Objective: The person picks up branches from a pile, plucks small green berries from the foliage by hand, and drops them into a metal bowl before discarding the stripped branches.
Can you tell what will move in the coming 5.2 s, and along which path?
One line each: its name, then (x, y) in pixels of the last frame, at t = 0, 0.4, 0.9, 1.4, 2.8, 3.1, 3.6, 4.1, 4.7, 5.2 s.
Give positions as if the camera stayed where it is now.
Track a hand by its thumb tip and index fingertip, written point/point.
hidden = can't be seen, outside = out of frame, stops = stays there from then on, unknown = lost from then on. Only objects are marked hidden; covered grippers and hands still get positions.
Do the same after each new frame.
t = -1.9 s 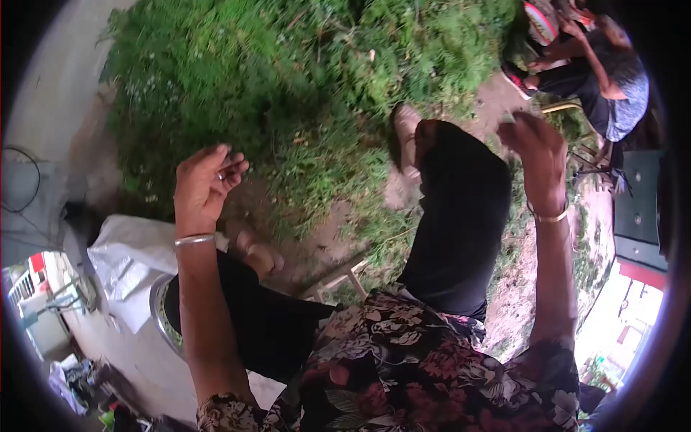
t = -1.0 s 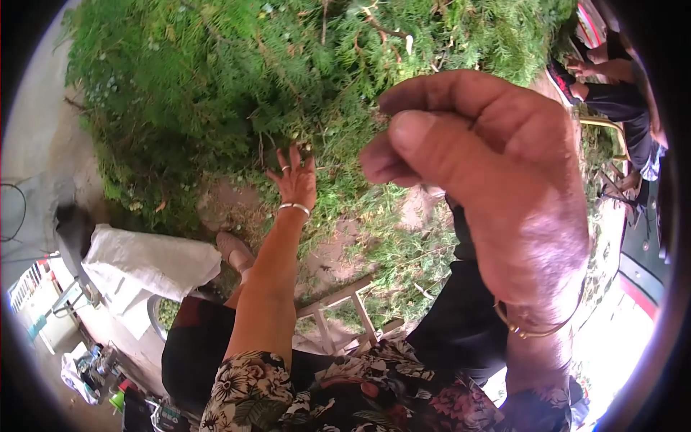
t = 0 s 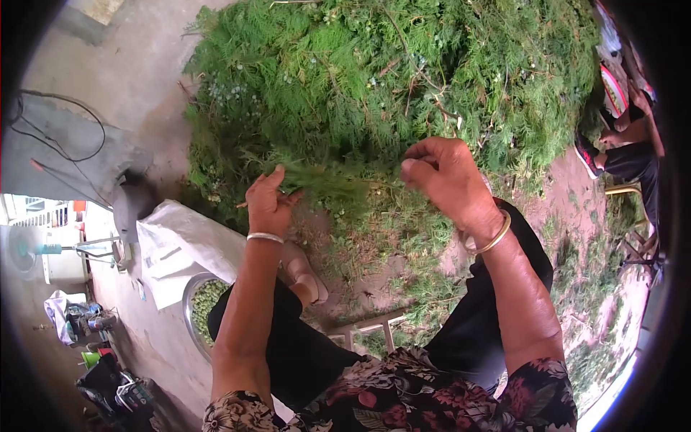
green cypress branch: (329, 186) (310, 183) (323, 186) (319, 184) (342, 182) (327, 188) (338, 185) (354, 171) (357, 203) (459, 170)
handful of green berries: hidden hidden hidden hidden hidden hidden (279, 193) hidden hidden (302, 214)
left hand: (285, 170)/(282, 171) (279, 168)/(293, 167) (277, 181)/(277, 175) (317, 199)/(311, 203) (275, 192)/(287, 181) (334, 201)/(329, 208) (285, 192)/(303, 176) (338, 192)/(337, 195) (326, 192)/(338, 191) (293, 173)/(313, 179)
right hand: (409, 164)/(410, 166) (365, 208)/(371, 175) (350, 207)/(352, 211) (348, 219)/(347, 224) (361, 196)/(367, 209) (352, 204)/(357, 211) (358, 187)/(357, 195) (355, 180)/(354, 193) (355, 182)/(353, 192) (450, 110)/(449, 128)

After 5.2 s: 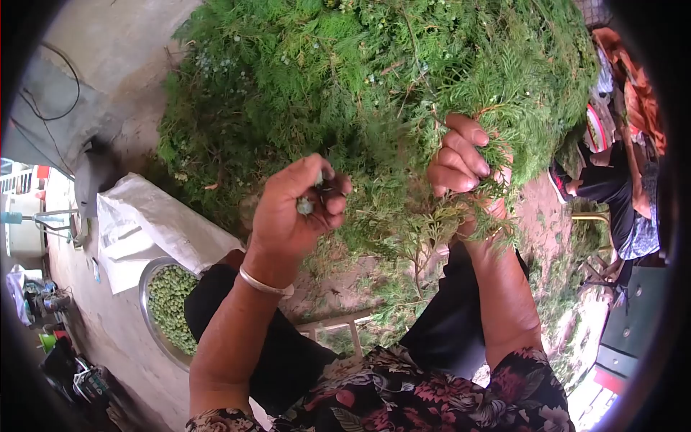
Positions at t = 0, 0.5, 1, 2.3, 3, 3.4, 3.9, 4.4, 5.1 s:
green cypress branch: (464, 178) (458, 182) (384, 173) (382, 170) (385, 195) (384, 185) (389, 176) (455, 186) (566, 317)
handful of green berries: (310, 202) (364, 217) hidden (325, 185) (323, 248) (318, 239) (281, 191) (147, 224) hidden
left hand: (306, 155)/(328, 165) (376, 179)/(380, 194) (372, 186)/(374, 194) (363, 199)/(357, 167) (353, 201)/(360, 191) (351, 191)/(352, 188) (277, 152)/(293, 159) (130, 191)/(145, 188) (146, 288)/(137, 284)
right hand: (488, 122)/(483, 138) (472, 147)/(482, 163) (381, 169)/(401, 172) (370, 206)/(372, 202) (379, 220)/(369, 210) (382, 205)/(369, 196) (397, 170)/(386, 169) (457, 161)/(453, 168) (556, 325)/(566, 333)

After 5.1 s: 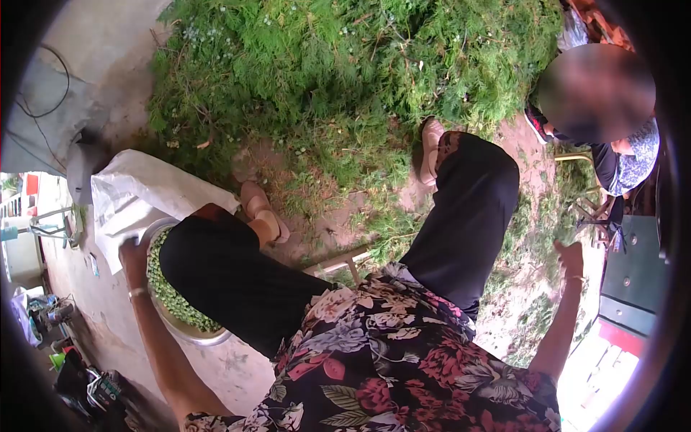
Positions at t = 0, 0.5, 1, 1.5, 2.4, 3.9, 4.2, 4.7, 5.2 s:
handful of green berries with leaf bits: hidden hidden hidden hidden hidden hidden (386, 98) (318, 114) (328, 131)
left hand: (145, 237)/(135, 237) (316, 155)/(307, 149) (378, 171)/(381, 162) (364, 175)/(366, 171) (391, 198)/(391, 198) (390, 94)/(392, 98) (379, 89)/(378, 87) (310, 104)/(316, 105) (342, 130)/(339, 130)
right hand: (554, 244)/(565, 253) (448, 93)/(453, 86) (423, 96)/(430, 83) (420, 106)/(434, 91) (414, 111)/(425, 93) (395, 108)/(406, 105) (384, 103)/(394, 104) (397, 164)/(389, 157) (390, 157)/(375, 144)

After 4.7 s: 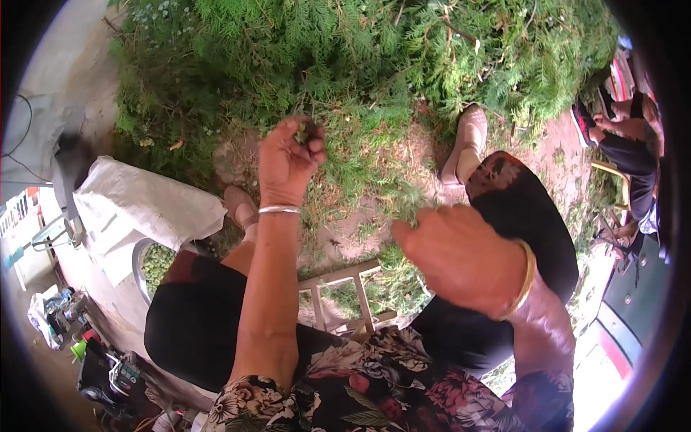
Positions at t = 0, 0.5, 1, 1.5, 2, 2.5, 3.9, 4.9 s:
handful of green berries with leaf bits: (307, 133) (327, 141) (340, 147) (333, 158) (326, 170) hidden (417, 186) (382, 154)
left hand: (293, 118)/(305, 116) (351, 118)/(346, 118) (336, 133)/(342, 135) (348, 119)/(343, 120) (328, 153)/(328, 157) (301, 145)/(290, 139) (397, 139)/(426, 147) (299, 126)/(383, 118)
right hand: (430, 258)/(419, 242) (423, 256)/(401, 220) (419, 260)/(399, 225) (421, 250)/(402, 218) (420, 265)/(398, 228) (417, 260)/(395, 224) (463, 164)/(468, 156) (399, 227)/(415, 200)

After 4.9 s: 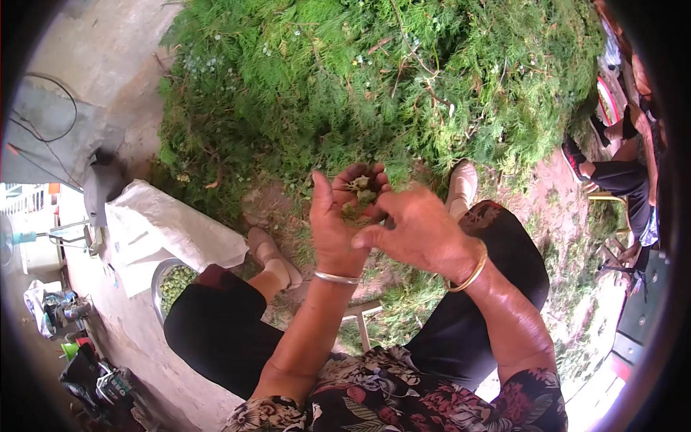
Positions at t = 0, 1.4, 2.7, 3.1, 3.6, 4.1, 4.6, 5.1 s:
small cluster of green berries: hidden hidden hidden hidden hidden (316, 215) (361, 189) (379, 218)
left hand: (314, 171)/(364, 168) (322, 176)/(374, 171) (155, 303)/(141, 293) (278, 214)/(278, 204) (315, 226)/(315, 220) (316, 205)/(316, 208) (344, 185)/(349, 187) (371, 201)/(377, 202)
right hand: (371, 233)/(384, 218) (415, 234)/(400, 221) (400, 226)/(407, 216) (401, 223)/(399, 204) (400, 232)/(391, 209) (388, 221)/(382, 200) (372, 199)/(363, 166) (398, 191)/(389, 178)

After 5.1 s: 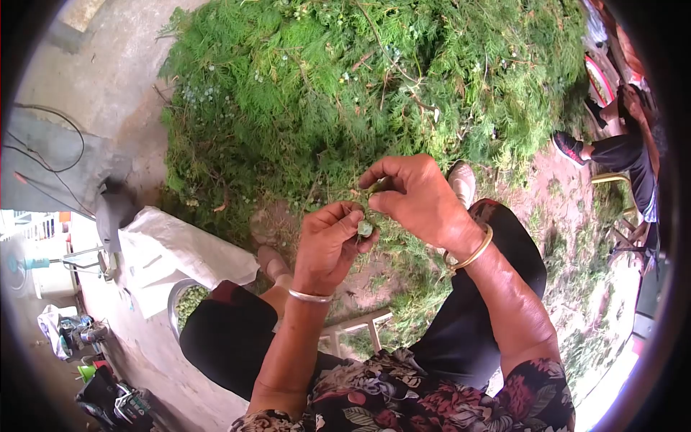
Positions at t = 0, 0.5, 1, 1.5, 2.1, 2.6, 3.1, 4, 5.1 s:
small cluster of green berries: (364, 226) (344, 212) (370, 193) (380, 193) (373, 202) (369, 207) (366, 210) hidden (336, 216)
left hand: (355, 210)/(361, 211) (333, 199)/(335, 196) (320, 207)/(322, 205) (346, 268)/(349, 266) (305, 243)/(302, 243) (312, 233)/(311, 232) (329, 232)/(328, 235) (336, 247)/(335, 241) (302, 179)/(348, 182)
right hand: (377, 200)/(369, 188) (363, 201)/(367, 202) (378, 176)/(358, 186) (381, 167)/(371, 183) (370, 183)/(370, 200) (363, 189)/(372, 205) (362, 191)/(368, 207) (370, 205)/(375, 212) (342, 205)/(338, 199)

